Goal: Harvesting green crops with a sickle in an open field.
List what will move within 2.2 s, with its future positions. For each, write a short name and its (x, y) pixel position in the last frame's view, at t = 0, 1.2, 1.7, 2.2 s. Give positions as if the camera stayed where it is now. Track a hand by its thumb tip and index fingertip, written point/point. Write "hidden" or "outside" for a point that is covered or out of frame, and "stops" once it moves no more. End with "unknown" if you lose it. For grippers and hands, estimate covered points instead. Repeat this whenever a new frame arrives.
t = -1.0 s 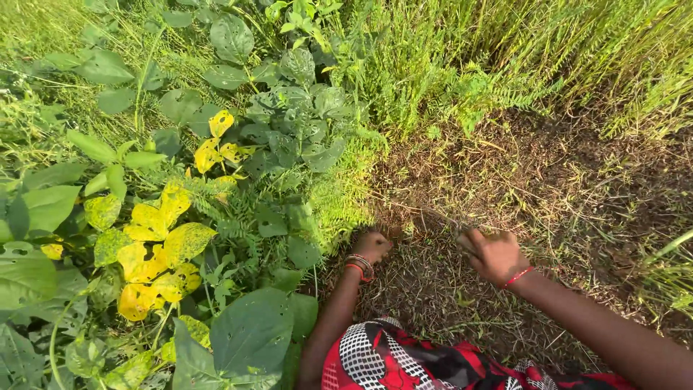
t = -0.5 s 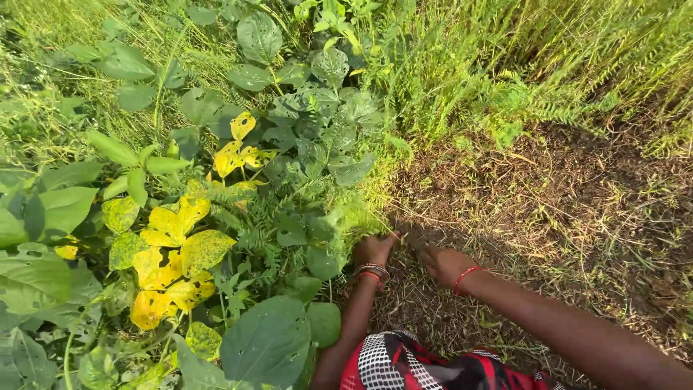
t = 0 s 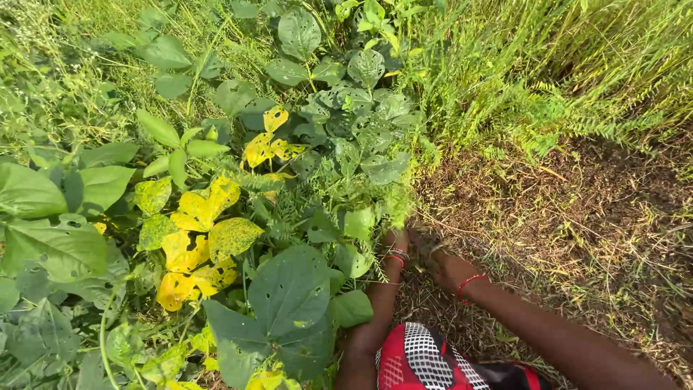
metal sickle: (422, 245) (432, 259) (433, 262) (418, 260)
bunch of feathery green plants: (390, 207) (388, 223) (367, 212) (375, 221)
left hand: (405, 231)/(386, 230) (403, 247)/(395, 255) (383, 230)/(376, 236) (374, 241)/(383, 253)
right hand: (435, 275)/(436, 262) (440, 290)/(442, 268) (454, 303)/(456, 283) (438, 296)/(437, 279)

